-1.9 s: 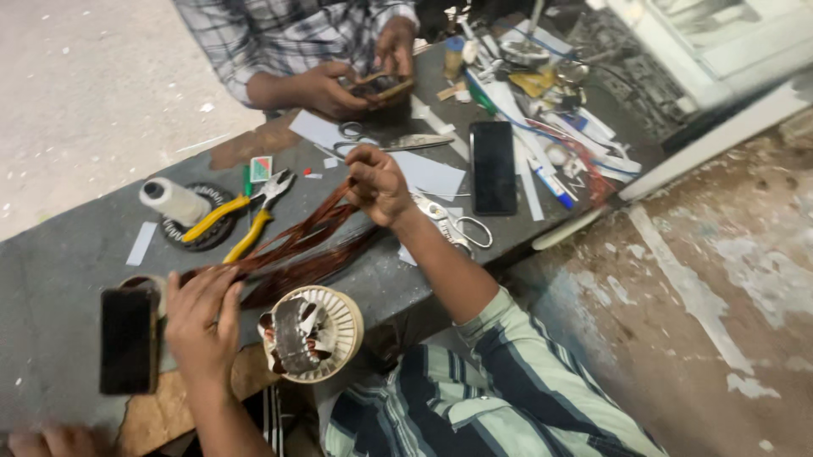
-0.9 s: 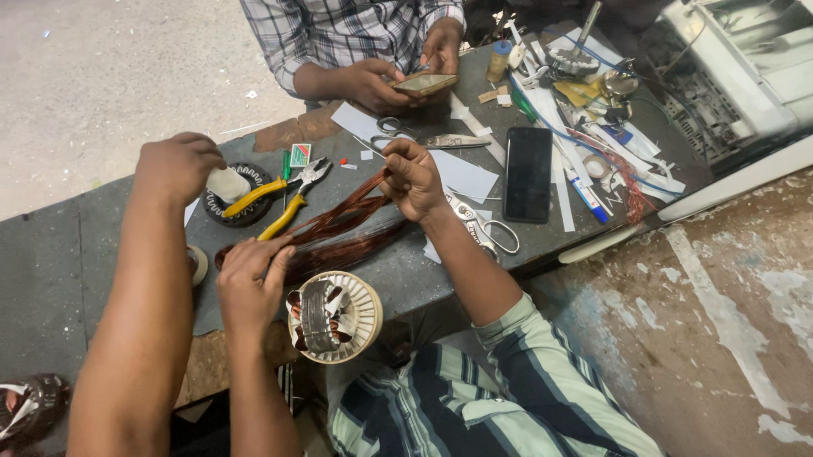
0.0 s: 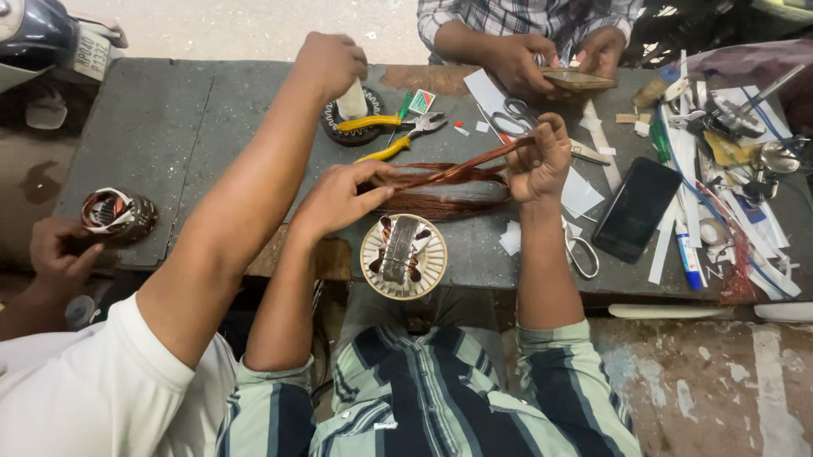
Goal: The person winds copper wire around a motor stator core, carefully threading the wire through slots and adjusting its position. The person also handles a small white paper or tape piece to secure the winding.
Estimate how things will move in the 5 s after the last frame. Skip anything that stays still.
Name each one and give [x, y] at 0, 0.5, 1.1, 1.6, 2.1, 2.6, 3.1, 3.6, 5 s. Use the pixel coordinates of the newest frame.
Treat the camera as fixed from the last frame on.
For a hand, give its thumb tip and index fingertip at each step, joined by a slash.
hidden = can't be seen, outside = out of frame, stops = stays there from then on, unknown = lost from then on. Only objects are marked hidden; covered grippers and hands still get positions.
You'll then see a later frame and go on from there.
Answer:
copper wire coil: [447, 173] [448, 171] [456, 175] [420, 174] [408, 172] [402, 162] [371, 171] [361, 163] [343, 221]
left hand: [388, 195]/[391, 174] [397, 182]/[399, 171] [407, 194]/[405, 170] [328, 201]/[337, 193] [296, 175]/[301, 189] [292, 188]/[296, 201] [283, 231]/[297, 218] [286, 292]/[289, 278] [355, 268]/[406, 193]
right hand: [545, 127]/[544, 123] [543, 129]/[542, 125] [538, 129]/[536, 123] [537, 122]/[536, 117] [533, 123]/[517, 118] [514, 87]/[508, 76] [447, 74]/[444, 45] [463, 72]/[470, 47] [352, 262]/[331, 275]

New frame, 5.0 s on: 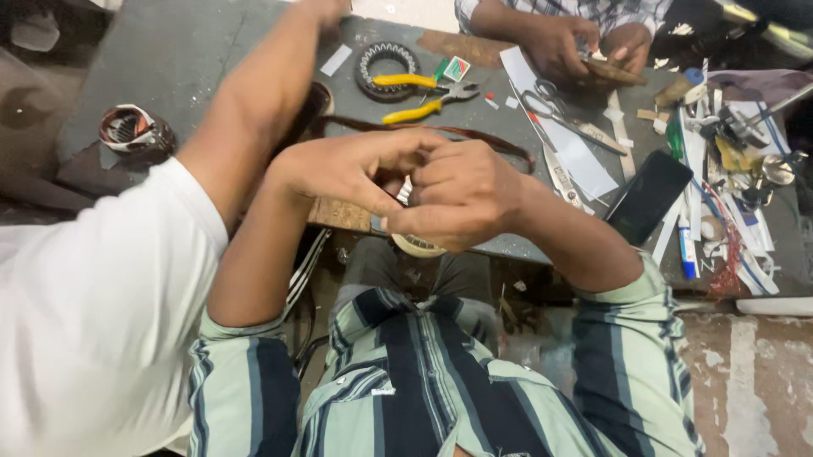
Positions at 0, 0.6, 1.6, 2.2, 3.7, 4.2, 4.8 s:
copper wire coil: [400, 171] [424, 146] [397, 134] [390, 133] [322, 160] [324, 187] [287, 223]
left hand: [401, 223]/[458, 155] [388, 214]/[415, 128] [338, 136]/[348, 124] [321, 139]/[333, 128] [408, 210]/[429, 144] [421, 195]/[424, 142] [366, 214]/[366, 177]
right hand: [409, 212]/[390, 220] [538, 101]/[541, 96] [387, 107]/[377, 98] [381, 118]/[368, 100] [442, 204]/[428, 184] [452, 201]/[456, 172] [464, 232]/[463, 222]

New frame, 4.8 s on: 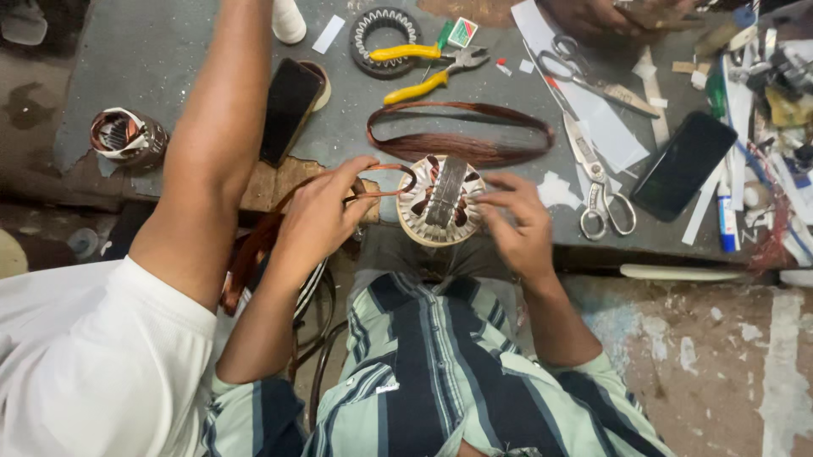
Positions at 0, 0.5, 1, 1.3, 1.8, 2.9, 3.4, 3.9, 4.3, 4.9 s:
copper wire coil: [290, 209] [316, 203] [354, 189] [425, 202] [480, 213] [481, 234] [485, 226] [488, 223] [500, 216] [435, 235]
motor stator core: [445, 193] [446, 191] [451, 195] [451, 195] [449, 196] [451, 202] [456, 206] [465, 203] [473, 197] [387, 213]
left hand: [374, 194]/[371, 153] [405, 205]/[412, 165] [392, 207]/[406, 165] [383, 211]/[395, 197] [404, 214]/[416, 204] [393, 220]/[409, 213] [393, 227]/[407, 215] [415, 220]/[428, 201] [636, 289]/[635, 290] [608, 320]/[617, 307]
right hand: [485, 206]/[484, 195] [461, 205]/[444, 178] [498, 206]/[488, 202] [560, 199]/[547, 201] [600, 241]/[589, 241] [441, 248]/[447, 233] [463, 239]/[465, 224] [459, 243]/[459, 236] [461, 235]/[463, 230] [460, 278]/[467, 261]

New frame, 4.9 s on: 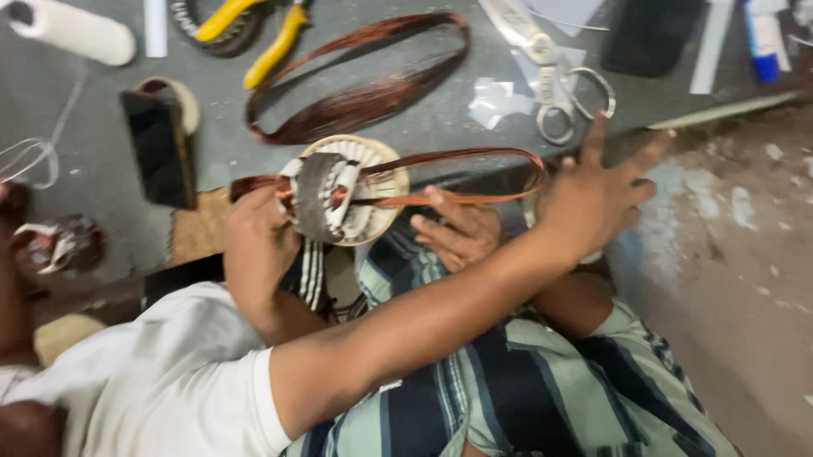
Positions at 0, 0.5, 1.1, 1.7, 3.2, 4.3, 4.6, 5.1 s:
copper wire coil: [394, 182] [400, 194] [414, 186] [412, 176] [398, 180] stops
motor stator core: [319, 197] [327, 205] [352, 194] [359, 180] [337, 192] [347, 204] stops
left hand: [632, 205]/[644, 181] [626, 177]/[638, 156] [618, 200]/[618, 191] [731, 282]/[726, 244] [308, 212]/[311, 204] [316, 222]/[324, 212] stops
right hand: [427, 233]/[417, 223] [475, 185]/[482, 152] [480, 178]/[508, 129] [479, 184]/[481, 159] [391, 209]/[388, 197] [384, 220]/[381, 208] stops

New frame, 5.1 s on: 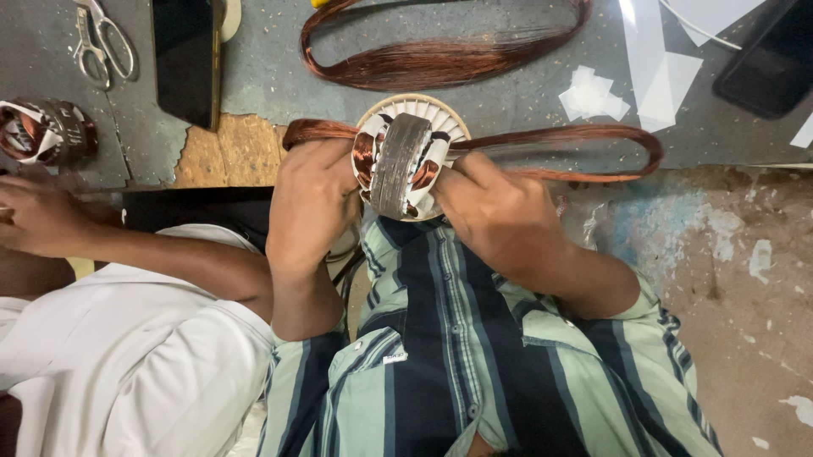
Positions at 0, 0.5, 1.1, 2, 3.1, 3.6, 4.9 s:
copper wire coil: [473, 149] [472, 150] [473, 145] [478, 144] [520, 145] [518, 165] [507, 160]
motor stator core: [399, 165] [400, 162] [409, 140] [409, 140] [405, 136] [415, 142] [402, 139]
left hand: [354, 175]/[368, 164] [358, 175]/[367, 162] [353, 137]/[369, 47] [338, 96]/[348, 85] [366, 111]/[361, 112] [364, 141]/[366, 115] [352, 122]/[346, 108]
right hand: [441, 195]/[438, 181] [460, 198]/[434, 175] [458, 152]/[488, 76] [642, 155]/[633, 134] [466, 153]/[493, 105] [468, 154]/[466, 139] [454, 153]/[446, 132]

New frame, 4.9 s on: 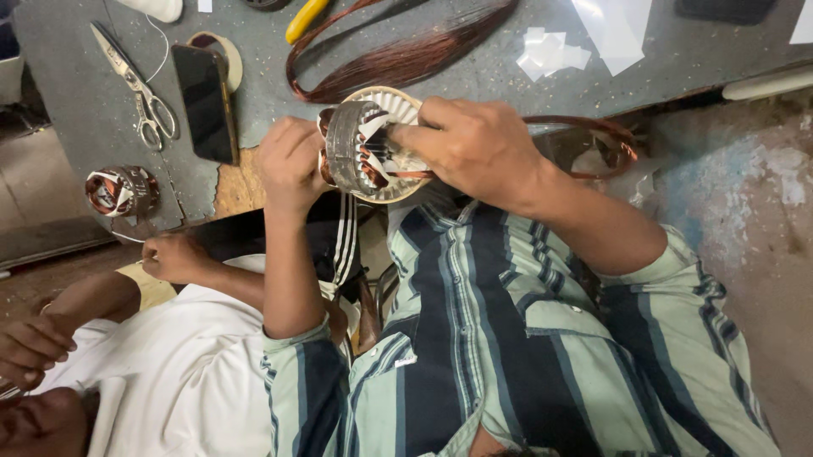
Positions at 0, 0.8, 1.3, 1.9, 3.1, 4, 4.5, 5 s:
copper wire coil: [476, 146] [492, 164] [495, 150] [495, 150] [498, 151] [495, 151] [497, 159] [491, 161]
left hand: [337, 146]/[325, 135] [346, 145]/[332, 138] [347, 143]/[335, 136] [344, 145]/[334, 132] [350, 159]/[337, 154] [350, 158]/[334, 151] [350, 149]/[336, 146] [350, 147]/[333, 149]
right hand: [408, 150]/[395, 134] [411, 156]/[405, 140] [405, 157]/[399, 130] [409, 155]/[399, 137] [408, 158]/[412, 151] [413, 163]/[401, 145] [404, 147]/[398, 109] [399, 138]/[388, 117]

